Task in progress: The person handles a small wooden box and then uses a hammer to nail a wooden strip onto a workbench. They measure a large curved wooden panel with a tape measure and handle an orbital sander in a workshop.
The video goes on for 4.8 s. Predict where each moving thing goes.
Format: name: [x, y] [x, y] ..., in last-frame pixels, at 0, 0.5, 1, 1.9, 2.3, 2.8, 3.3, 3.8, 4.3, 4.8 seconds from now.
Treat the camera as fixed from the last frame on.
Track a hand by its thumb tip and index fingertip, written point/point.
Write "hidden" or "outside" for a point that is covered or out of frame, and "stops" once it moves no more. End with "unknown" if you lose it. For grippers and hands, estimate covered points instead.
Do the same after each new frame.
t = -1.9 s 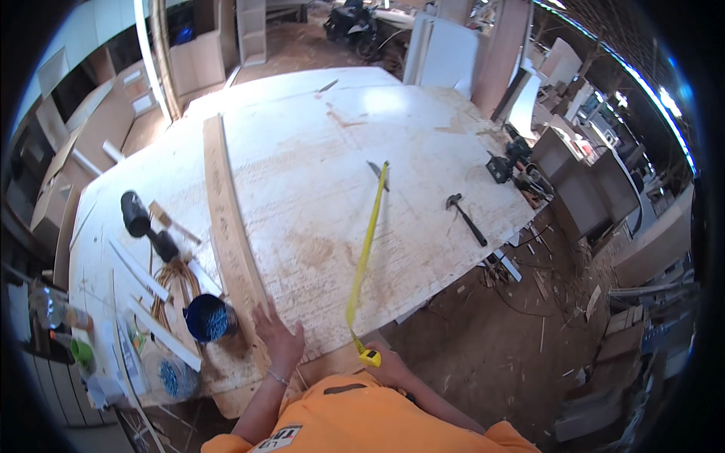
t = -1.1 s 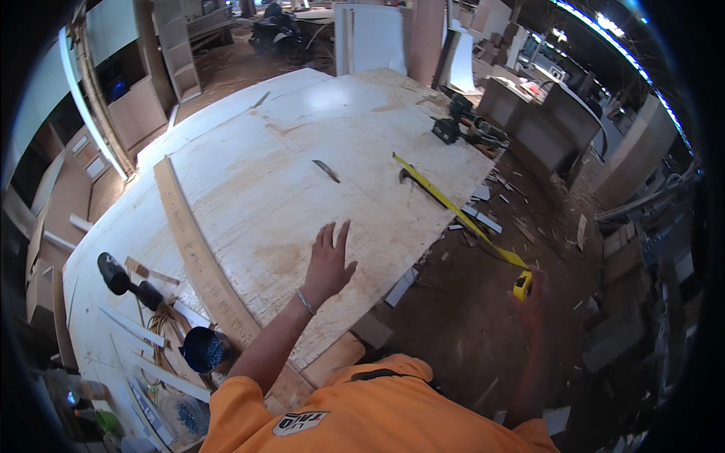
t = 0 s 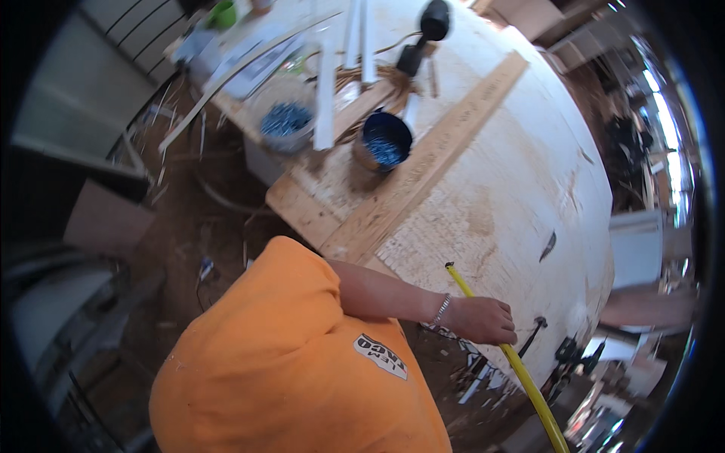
yellow tape measure: [532, 391] [512, 319] [523, 345] [349, 441] outside [423, 437] [487, 371] [480, 346] [484, 313] [540, 293]
long wooden fence plank with crosspiece: [428, 162] [428, 162] [428, 162] [428, 162] [428, 162] [428, 162] [428, 162] [428, 162] [456, 142] [460, 122]
left hand: [495, 347]/[507, 341] [368, 299]/[369, 292] [289, 412]/[291, 400] [133, 382]/[137, 384] [136, 376]/[137, 370] [276, 403]/[287, 384] [447, 216]/[446, 212] [449, 173]/[455, 173] [450, 175]/[455, 175] [450, 143]/[451, 138]
right hand: [587, 439]/outside [627, 318]/[644, 320] [553, 282]/[562, 273] [414, 396]/[427, 374] [386, 433]/[405, 415] [449, 408]/[461, 405] [479, 356]/[479, 357] [482, 332]/[471, 340] [492, 304]/[476, 310] [534, 287]/[541, 296]

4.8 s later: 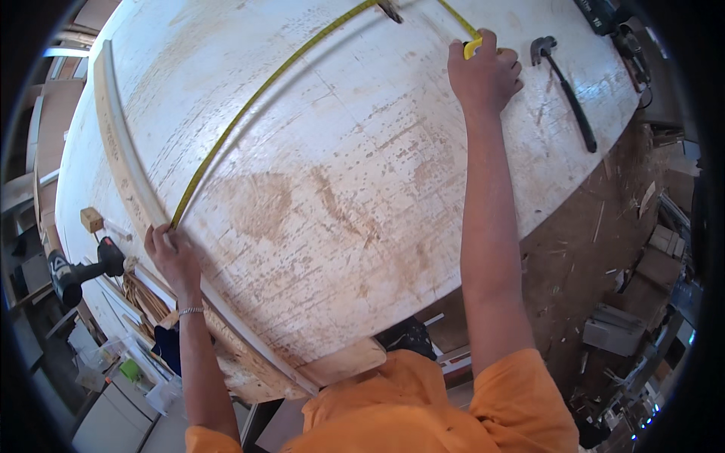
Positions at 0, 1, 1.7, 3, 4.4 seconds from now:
yellow tape measure: [472, 49] [489, 62] [492, 69] [520, 52] [546, 74]
long wooden fence plank with crosspiece: [145, 215] [132, 201] [134, 216] [142, 205] [137, 195]
left hand: [171, 231]/[167, 225] [153, 218]/[151, 213] [178, 232]/[149, 239] [169, 208]/[166, 203] [165, 202]/[156, 192]
right hand: [458, 44]/[484, 32] [473, 59]/[494, 46] [477, 63]/[494, 50] outside outside/[410, 3]

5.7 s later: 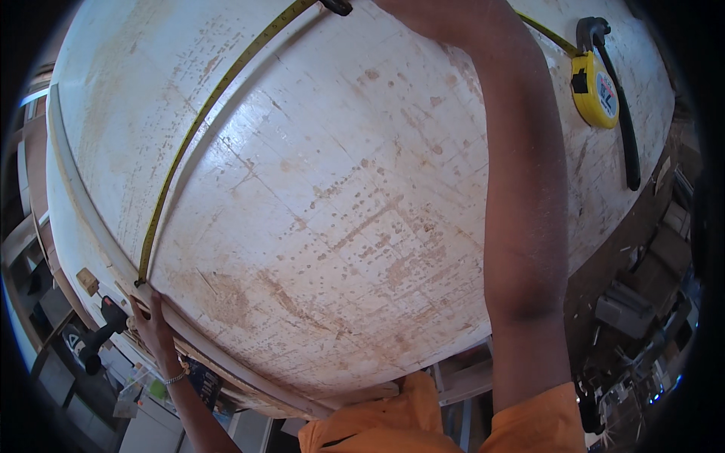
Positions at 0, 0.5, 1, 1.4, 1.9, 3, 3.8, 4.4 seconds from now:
yellow tape measure: [594, 91] [596, 97] [605, 94] [614, 105] [598, 89] [599, 92] [595, 90] [592, 88]
long wooden fence plank with crosspiece: [119, 277] [121, 270] [116, 266] [120, 263] [114, 263] [119, 264] stops
left hand: [154, 294]/[132, 296] [153, 286]/[141, 275] [145, 282]/[141, 271] [149, 282]/[146, 270] [140, 284]/[138, 274] [138, 284]/[134, 276] stops

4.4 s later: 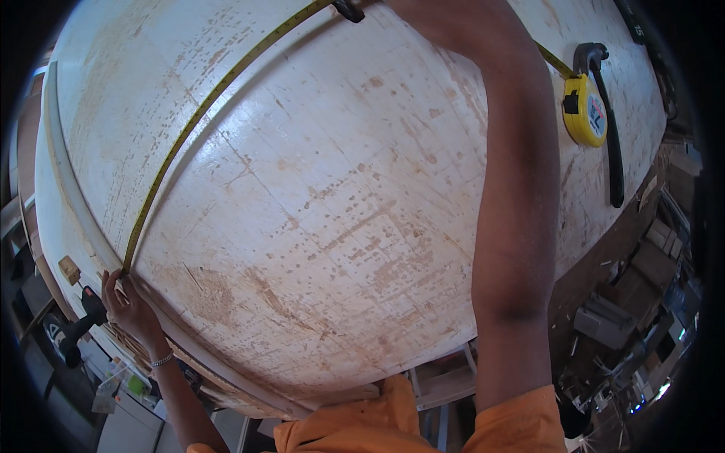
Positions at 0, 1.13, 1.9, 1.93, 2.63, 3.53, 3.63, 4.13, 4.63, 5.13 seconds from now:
yellow tape measure: [585, 111] [586, 112] [586, 111] [585, 111] [586, 110] [577, 108] [576, 105] [605, 128] [584, 125] [584, 125]
black-handled claw hammer: [612, 125] [612, 125] [612, 125] [612, 125] [612, 125] [612, 125] [612, 125] [612, 125] [648, 167] [257, 384]
long wooden fence plank with crosspiece: [104, 258] [103, 259] [100, 259] [101, 260] [101, 258] [101, 253] [101, 255] [145, 317] stops
left hand: [121, 278]/[115, 270] [122, 277]/[116, 270] [116, 275]/[114, 270] [116, 275]/[114, 270] [116, 275]/[112, 268] [119, 271]/[116, 264] [119, 272]/[116, 264] [196, 339]/[189, 331] [186, 330]/[162, 321] [181, 320]/[158, 306]
right hand: outside outside outside outside outside outside outside [608, 142]/[620, 136] [617, 177]/[601, 177] [309, 395]/[312, 382]

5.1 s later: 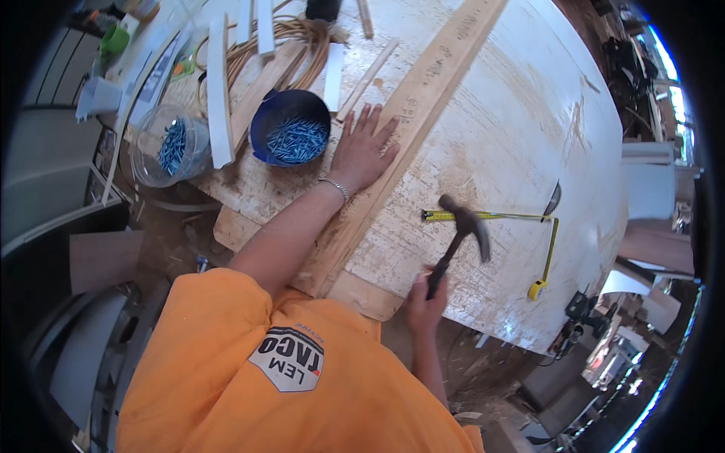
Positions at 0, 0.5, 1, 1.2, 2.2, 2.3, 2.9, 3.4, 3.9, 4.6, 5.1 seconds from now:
yellow tape measure: [536, 290] [536, 290] [536, 290] [536, 290] [536, 290] [536, 290] [536, 290] [536, 290] [536, 290] [537, 291] [502, 344]
black-handled claw hammer: [455, 243] [398, 233] [376, 229] [392, 237] [471, 75] [473, 71] [476, 71] [462, 82] [446, 80] [410, 96] [410, 96]
right hand: [420, 276]/[426, 271] [381, 268]/[383, 276] [372, 266]/[375, 275] [374, 267]/[379, 275] [464, 85]/[459, 109] [461, 84]/[457, 108] [467, 83]/[461, 105] [453, 94]/[453, 111] [429, 103]/[433, 112] [523, 281]/[541, 288] [478, 322]/[482, 323]

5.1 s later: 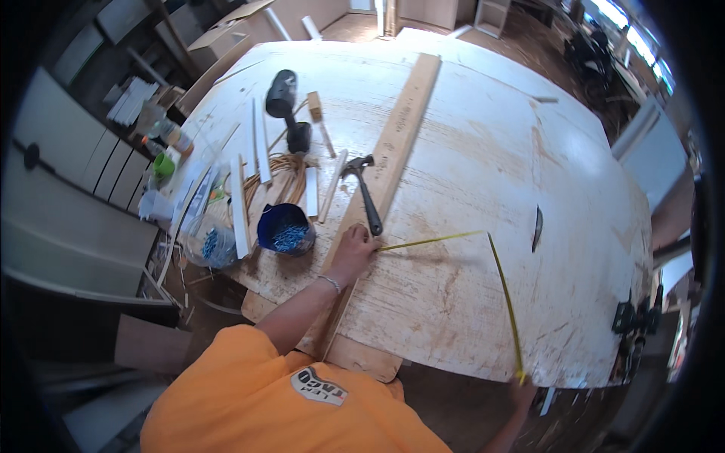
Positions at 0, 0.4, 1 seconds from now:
yellow tape measure: [521, 381] [414, 442] [324, 269]
left hand: [375, 255]/[380, 244] [384, 204]/[379, 190] [251, 295]/[258, 288]
right hand: [511, 378]/[518, 378] [460, 423]/[451, 420] [342, 240]/[351, 254]

